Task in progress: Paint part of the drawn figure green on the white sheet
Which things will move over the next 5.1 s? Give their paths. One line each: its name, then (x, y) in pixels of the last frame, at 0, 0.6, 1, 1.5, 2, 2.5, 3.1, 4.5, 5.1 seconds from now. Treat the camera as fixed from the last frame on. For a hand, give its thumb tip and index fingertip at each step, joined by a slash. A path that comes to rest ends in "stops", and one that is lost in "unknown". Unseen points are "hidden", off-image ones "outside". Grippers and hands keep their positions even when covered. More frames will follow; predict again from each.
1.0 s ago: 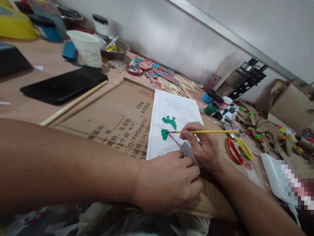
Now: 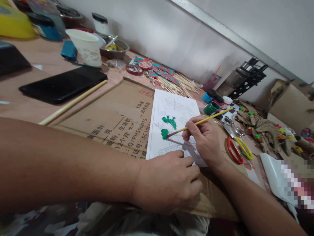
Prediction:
yellow-handled paintbrush: (200, 123) (209, 120) (204, 124) (201, 125) (200, 128) (200, 128) (201, 130) (242, 114) (245, 105)
right hand: (187, 121)/(188, 126) (198, 116)/(197, 121) (189, 123)/(191, 127) (185, 126)/(186, 130) (181, 129)/(181, 133) (182, 129)/(182, 133) (182, 133)/(183, 138) (232, 106)/(225, 110) (236, 100)/(232, 106)

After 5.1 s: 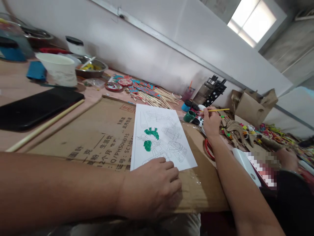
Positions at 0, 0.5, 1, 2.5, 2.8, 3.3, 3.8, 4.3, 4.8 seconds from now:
yellow-handled paintbrush: (212, 111) (209, 110) (191, 130) (181, 142) (182, 141) (185, 138) stops
right hand: (204, 108)/(203, 112) (203, 108)/(203, 112) (176, 132)/(175, 135) (163, 144)/(163, 147) (163, 143)/(162, 146) (168, 140)/(167, 145) stops

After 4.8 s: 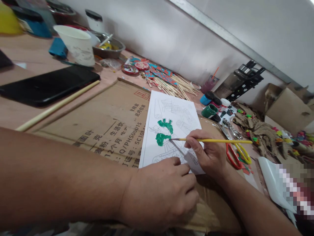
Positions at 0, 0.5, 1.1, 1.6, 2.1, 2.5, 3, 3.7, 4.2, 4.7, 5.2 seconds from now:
yellow-handled paintbrush: (211, 140) (210, 144) (208, 144) (208, 141) (205, 140) (206, 139) (203, 140) (259, 114) (237, 110) (250, 118) (214, 134)
right hand: (189, 139)/(186, 145) (185, 142)/(183, 146) (182, 143)/(181, 148) (185, 141)/(183, 146) (185, 142)/(183, 146) (185, 141)/(183, 146) (184, 143)/(182, 148) (242, 106)/(236, 112) (226, 105)/(223, 111) (232, 113)/(226, 120) (194, 135)/(192, 140)

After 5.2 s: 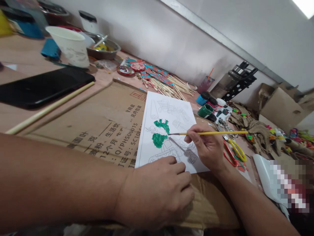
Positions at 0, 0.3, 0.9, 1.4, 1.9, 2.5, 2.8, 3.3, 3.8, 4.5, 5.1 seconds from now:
yellow-handled paintbrush: (208, 133) (205, 137) (204, 139) (205, 139) (205, 137) (203, 137) (207, 136) (205, 135) (204, 135) (204, 138) (206, 135)
right hand: (189, 134)/(188, 139) (185, 136)/(184, 142) (183, 138)/(182, 142) (185, 138)/(183, 142) (185, 136)/(184, 142) (185, 137)/(183, 141) (188, 135)/(185, 141) (187, 135)/(185, 140) (186, 135)/(185, 142) (184, 138)/(183, 142) (188, 136)/(185, 141)

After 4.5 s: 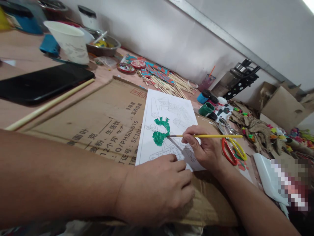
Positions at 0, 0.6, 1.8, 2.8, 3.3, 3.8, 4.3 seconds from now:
yellow-handled paintbrush: (205, 136) (207, 133) (203, 134) (206, 132) stops
right hand: (185, 136)/(183, 141) (188, 134)/(186, 139) (184, 136)/(183, 142) (189, 133)/(187, 139) stops

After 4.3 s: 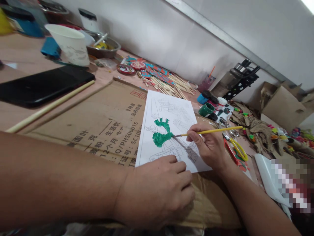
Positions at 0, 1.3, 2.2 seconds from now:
yellow-handled paintbrush: (208, 132) (215, 131) (212, 134)

